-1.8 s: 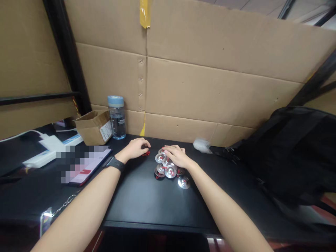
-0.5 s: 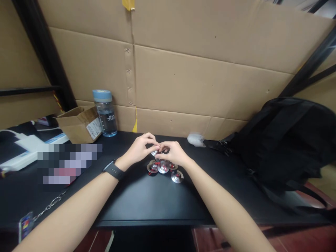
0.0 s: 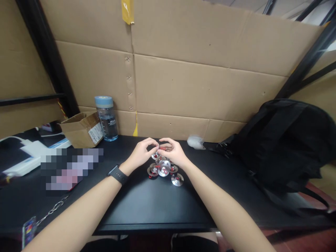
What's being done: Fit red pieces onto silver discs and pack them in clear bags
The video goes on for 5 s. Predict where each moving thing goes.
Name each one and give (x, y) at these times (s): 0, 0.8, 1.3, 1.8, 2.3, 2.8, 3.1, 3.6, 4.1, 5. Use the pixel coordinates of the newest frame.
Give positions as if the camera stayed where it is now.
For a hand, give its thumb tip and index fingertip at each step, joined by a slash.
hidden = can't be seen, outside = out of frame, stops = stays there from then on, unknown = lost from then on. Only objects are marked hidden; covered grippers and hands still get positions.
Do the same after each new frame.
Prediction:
silver disc: (160, 148) (180, 145) (177, 149) (175, 150) hidden hidden hidden hidden hidden hidden
silver disc: (157, 154) (157, 154) (157, 154) (157, 154) (157, 154) (157, 154) (159, 154) (155, 147) (161, 149) (163, 148)
red plastic piece: (162, 148) (139, 151) hidden hidden hidden hidden hidden hidden hidden hidden
left hand: (158, 147)/(158, 149) (137, 149)/(136, 152) (157, 156)/(158, 156) (156, 156)/(157, 157) (156, 156)/(157, 157) (154, 155)/(155, 156) (153, 154)/(154, 155) (158, 150)/(159, 149) (160, 150)/(160, 151) (155, 148)/(155, 149)
right hand: (158, 152)/(160, 142) (178, 151)/(177, 144) (175, 153)/(173, 149) (174, 154)/(169, 150) (175, 152)/(169, 150) (167, 158)/(155, 159) (168, 154)/(159, 155) (164, 153)/(157, 145) (162, 155)/(158, 146) (163, 154)/(162, 144)

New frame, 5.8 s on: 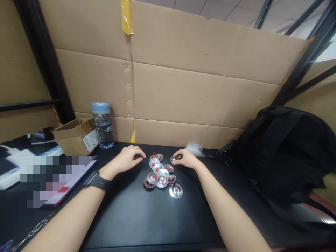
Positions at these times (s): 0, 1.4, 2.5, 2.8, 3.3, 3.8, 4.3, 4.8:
silver disc: (154, 163) (158, 157) (175, 162) (175, 163) hidden hidden hidden hidden
silver disc: (169, 169) (169, 169) (169, 169) (169, 169) (170, 164) (158, 153) (173, 149) (175, 160)
red plastic piece: (153, 163) (161, 160) (137, 160) hidden hidden hidden hidden hidden
red plastic piece: hidden hidden (169, 169) (169, 169) (169, 165) (162, 153) (145, 154) (138, 160)
left hand: (143, 158)/(145, 158) (158, 158)/(159, 159) (137, 159)/(137, 161) (139, 158)/(138, 161) (143, 158)/(143, 161) (157, 156)/(158, 154) (143, 154)/(143, 155) (140, 156)/(141, 155)
right hand: (173, 163)/(173, 158) (155, 161)/(156, 152) (175, 168)/(171, 162) (175, 169)/(171, 165) (172, 172)/(163, 162) (157, 158)/(163, 152) (170, 155)/(173, 146) (176, 166)/(175, 160)

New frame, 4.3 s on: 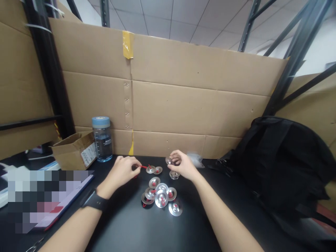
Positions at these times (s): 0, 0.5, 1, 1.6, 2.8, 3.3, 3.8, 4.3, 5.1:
silver disc: (171, 161) (174, 173) (173, 172) hidden hidden hidden hidden hidden hidden
silver disc: (154, 183) (154, 183) (154, 182) (157, 170) (175, 169) (173, 173) hidden hidden hidden
silver disc: (151, 169) (151, 169) (151, 169) (151, 169) (151, 169) (151, 169) (148, 164) (164, 185) outside
red plastic piece: (143, 167) (136, 174) hidden hidden hidden hidden hidden hidden hidden
red plastic piece: (154, 184) (154, 184) (155, 179) (155, 174) (134, 170) hidden hidden hidden hidden
red plastic piece: hidden hidden hidden hidden (149, 167) (149, 167) (156, 173) (166, 182) outside
left hand: (141, 167)/(141, 168) (138, 170)/(139, 169) (154, 180)/(153, 185) (153, 176)/(157, 178) (134, 168)/(135, 167) (134, 169)/(135, 171) (137, 165)/(140, 167) (161, 185)/(162, 187) outside
right hand: (169, 167)/(171, 158) (175, 179)/(174, 172) (172, 174)/(169, 170) (165, 175)/(161, 169) (175, 174)/(170, 163) (168, 179)/(165, 168) (149, 161)/(148, 163) (165, 183)/(164, 188) outside/(153, 243)

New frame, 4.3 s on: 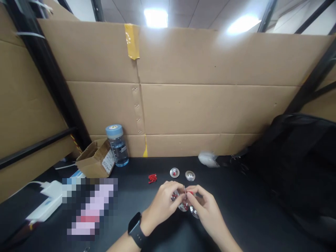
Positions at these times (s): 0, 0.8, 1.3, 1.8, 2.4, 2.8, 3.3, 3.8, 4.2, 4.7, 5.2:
silver disc: (186, 194) outside outside (236, 217) (190, 173) (191, 176) hidden hidden hidden hidden hidden
silver disc: (175, 172) (175, 172) (175, 172) (175, 172) (175, 172) (175, 172) (175, 172) (174, 171) (177, 185) (176, 193) (189, 173)
red plastic piece: (188, 193) outside outside (151, 181) (152, 175) hidden hidden hidden hidden hidden hidden
red plastic piece: (175, 174) (175, 174) (175, 174) (175, 174) (175, 174) (175, 174) (175, 174) (174, 173) (178, 186) (174, 196) (150, 171)
left hand: (184, 195)/(185, 196) outside outside (149, 182)/(151, 183) (151, 173)/(151, 174) (153, 175)/(153, 176) (152, 175)/(154, 173) (163, 181)/(167, 180) (169, 186)/(174, 184) (173, 195)/(173, 198) (149, 170)/(148, 172)
right hand: (188, 194)/(187, 198) outside outside/(226, 248) (230, 220)/(228, 204) (188, 177)/(188, 170) (189, 179)/(188, 174) (183, 178)/(177, 173) (179, 173)/(175, 172) (183, 183)/(178, 184) (178, 195)/(175, 197) (191, 169)/(186, 168)

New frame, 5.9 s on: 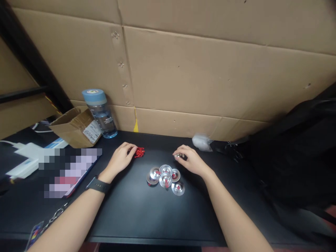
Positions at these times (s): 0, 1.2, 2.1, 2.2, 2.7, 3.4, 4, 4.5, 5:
silver disc: (165, 181) (162, 163) (181, 154) (181, 155) hidden hidden hidden hidden hidden
silver disc: (166, 171) (166, 171) (166, 171) (166, 171) (166, 169) (164, 167) (164, 167) (182, 153) (180, 155)
red plastic piece: (167, 184) (164, 165) (140, 148) hidden hidden hidden hidden hidden hidden
red plastic piece: hidden hidden (167, 170) (167, 170) (167, 170) (162, 167) (152, 155) (140, 149) hidden
left hand: (137, 147)/(138, 149) (159, 165)/(160, 165) (139, 146)/(141, 145) (139, 145)/(142, 144) (139, 145)/(143, 148) (157, 166)/(160, 165) (148, 153)/(148, 155) (138, 146)/(138, 147) (137, 146)/(139, 147)
right hand: (177, 158)/(173, 156) (159, 168)/(165, 165) (176, 158)/(178, 154) (176, 158)/(178, 154) (170, 172)/(167, 167) (167, 164)/(164, 166) (168, 162)/(166, 164) (185, 150)/(184, 148) (184, 151)/(183, 150)

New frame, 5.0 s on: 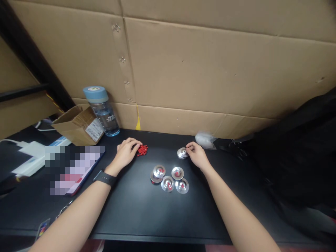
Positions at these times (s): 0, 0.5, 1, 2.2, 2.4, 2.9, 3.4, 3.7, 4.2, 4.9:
silver disc: (159, 172) (159, 172) (159, 172) (163, 161) (163, 160) (179, 149) (183, 152) (183, 152) (183, 153) hidden
red plastic piece: (162, 174) (162, 174) (162, 174) (162, 162) (161, 161) (146, 147) (142, 149) hidden hidden hidden
left hand: (139, 144)/(142, 145) (134, 147)/(145, 146) (135, 146)/(143, 144) (160, 160)/(162, 160) (160, 161)/(162, 160) (141, 148)/(142, 147) (137, 152)/(137, 152) (138, 152)/(138, 152) (140, 152)/(139, 151) (143, 152)/(144, 153)
right hand: (187, 149)/(186, 148) (187, 150)/(185, 149) (184, 150)/(182, 149) (165, 160)/(166, 161) (163, 166)/(167, 161) (177, 154)/(179, 146) (181, 157)/(181, 151) (180, 157)/(181, 152) (182, 159)/(180, 153) (181, 180)/(176, 172)

